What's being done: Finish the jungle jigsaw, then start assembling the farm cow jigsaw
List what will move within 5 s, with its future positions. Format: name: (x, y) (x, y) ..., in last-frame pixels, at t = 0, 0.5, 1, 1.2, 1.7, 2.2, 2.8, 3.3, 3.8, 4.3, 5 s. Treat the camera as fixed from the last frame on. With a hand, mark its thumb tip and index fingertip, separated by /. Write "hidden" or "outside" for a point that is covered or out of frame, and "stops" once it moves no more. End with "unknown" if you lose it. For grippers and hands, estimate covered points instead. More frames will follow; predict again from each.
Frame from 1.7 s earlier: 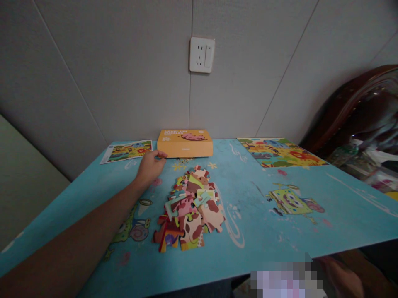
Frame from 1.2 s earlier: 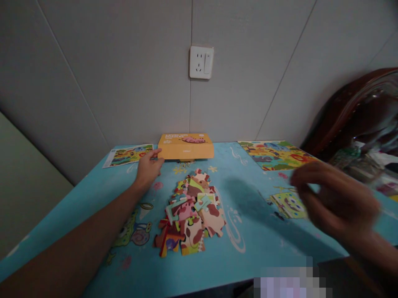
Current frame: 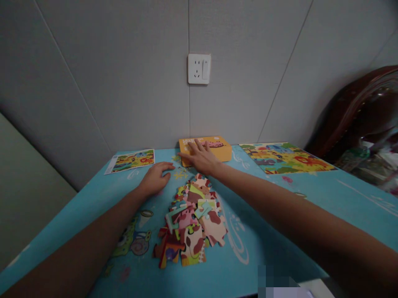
orange puzzle box: (206, 151) (222, 149) stops
folded puzzle picture leaflet: (131, 161) (131, 161) (131, 161) (131, 161) (131, 161) (133, 159) (145, 140) (188, 140) (193, 143) (191, 164) (199, 158)
left hand: (169, 173)/(175, 168) (160, 168)/(154, 163) (141, 163)/(122, 165) (140, 163)/(120, 166) (145, 163)/(126, 160) (138, 163)/(134, 164) (144, 156)/(141, 145) (167, 154)/(166, 152) (180, 164)/(177, 169) (165, 152)/(176, 154) (173, 157)/(183, 156)
right hand: (193, 159)/(182, 154) (212, 163)/(202, 155) (209, 174)/(203, 173) (210, 173)/(205, 173) (209, 174)/(203, 176) (209, 174)/(203, 176) (210, 173)/(203, 174) (202, 171)/(203, 165) (218, 155)/(223, 156) (220, 155)/(226, 156) (222, 155)/(230, 152)

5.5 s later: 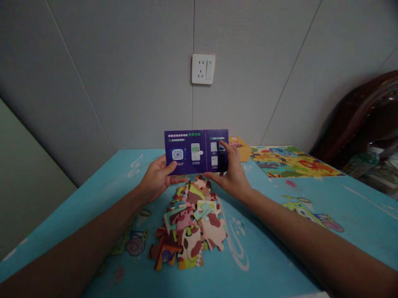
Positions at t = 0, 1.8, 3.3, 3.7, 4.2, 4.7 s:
folded puzzle picture leaflet: (197, 151) (200, 135) (193, 159) (191, 157) stops
left hand: (181, 163)/(181, 155) (187, 170)/(184, 159) (167, 152)/(178, 150) (164, 151)/(178, 148) stops
right hand: (206, 171)/(219, 142) (203, 167)/(203, 176) (201, 177)/(213, 143) (200, 178)/(213, 143) (201, 177)/(211, 143) (199, 178)/(207, 147)

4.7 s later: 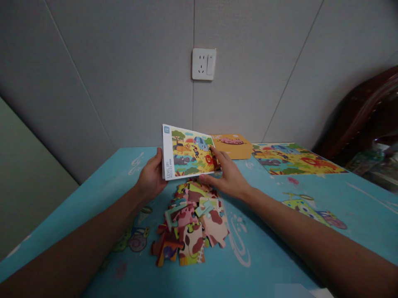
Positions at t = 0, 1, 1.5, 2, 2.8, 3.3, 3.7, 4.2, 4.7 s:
folded puzzle picture leaflet: (189, 153) (189, 154) (190, 156) (190, 160) (187, 162) (194, 150) (199, 154) (202, 152) (209, 147)
left hand: (165, 147)/(179, 146) (173, 152)/(179, 150) (192, 177)/(184, 153) (195, 183)/(188, 162) (187, 171)/(188, 162) (175, 176)/(182, 163) (176, 169)/(179, 158) (178, 168)/(179, 160) (184, 165)/(177, 149)
right hand: (200, 176)/(208, 144) (201, 177)/(210, 144) (202, 175)/(213, 140) (199, 186)/(208, 141) (213, 159)/(206, 153) (232, 144)/(229, 149) (229, 145)/(228, 146) (224, 148)/(221, 149) (234, 138)/(227, 136)

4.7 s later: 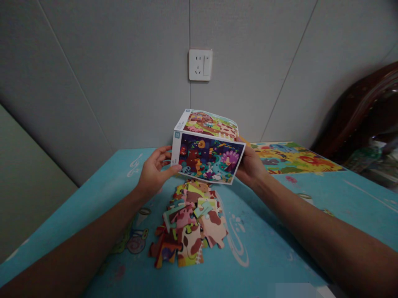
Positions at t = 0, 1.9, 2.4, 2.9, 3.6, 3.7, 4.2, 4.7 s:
folded puzzle picture leaflet: (206, 147) (149, 142) (143, 138) stops
left hand: (182, 166)/(174, 150) (133, 149)/(131, 146) (132, 146)/(127, 143) (133, 141)/(129, 140) (124, 155)/(119, 155) (132, 163)/(129, 161) (187, 231)/(191, 178) (188, 192)/(188, 172)
right hand: (231, 138)/(224, 137) (212, 159)/(211, 159) (211, 162)/(210, 161) (210, 162)/(209, 162) (210, 164)/(207, 165) (208, 166)/(205, 166) (201, 187)/(199, 178) (193, 200)/(192, 183)

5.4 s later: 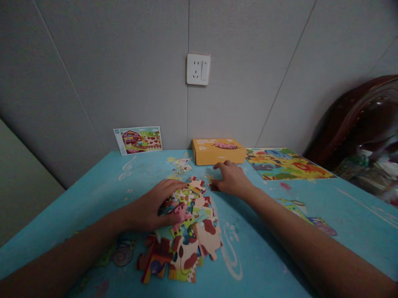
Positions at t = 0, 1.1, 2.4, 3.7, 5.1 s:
cow-patch jigsaw piece: hidden (211, 166) (213, 175) hidden hidden
left hand: (180, 219)/(188, 188) (176, 188)/(178, 183) (178, 191)/(179, 184) (177, 201)/(169, 201) (179, 210)/(185, 196)
right hand: (214, 181)/(213, 174) (209, 169)/(211, 170) (211, 169)/(213, 163) (192, 195)/(187, 182) (202, 196)/(187, 188)

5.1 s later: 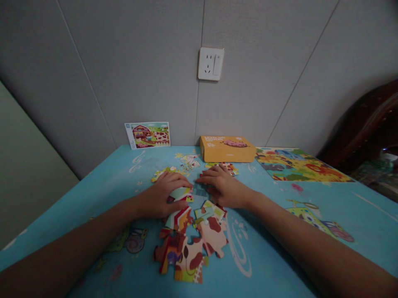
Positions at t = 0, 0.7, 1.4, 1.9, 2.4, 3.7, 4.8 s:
pile of farm jigsaw pieces: (192, 229) (193, 228) (194, 228) (194, 229) (194, 229) (200, 233) (202, 235)
blue-backed jigsaw piece: hidden hidden hidden hidden (180, 211) (180, 211) (200, 182)
left hand: (188, 204)/(194, 191) (186, 203)/(192, 188) (186, 199)/(191, 180) (184, 189)/(187, 176) (179, 182)/(186, 176) (184, 209)/(193, 190) (189, 195)/(191, 186)
right hand: (211, 192)/(195, 184) (206, 174)/(207, 181) (212, 171)/(209, 168) (201, 183)/(197, 178) (191, 204)/(182, 202) (211, 212)/(186, 210) (200, 181)/(206, 182)

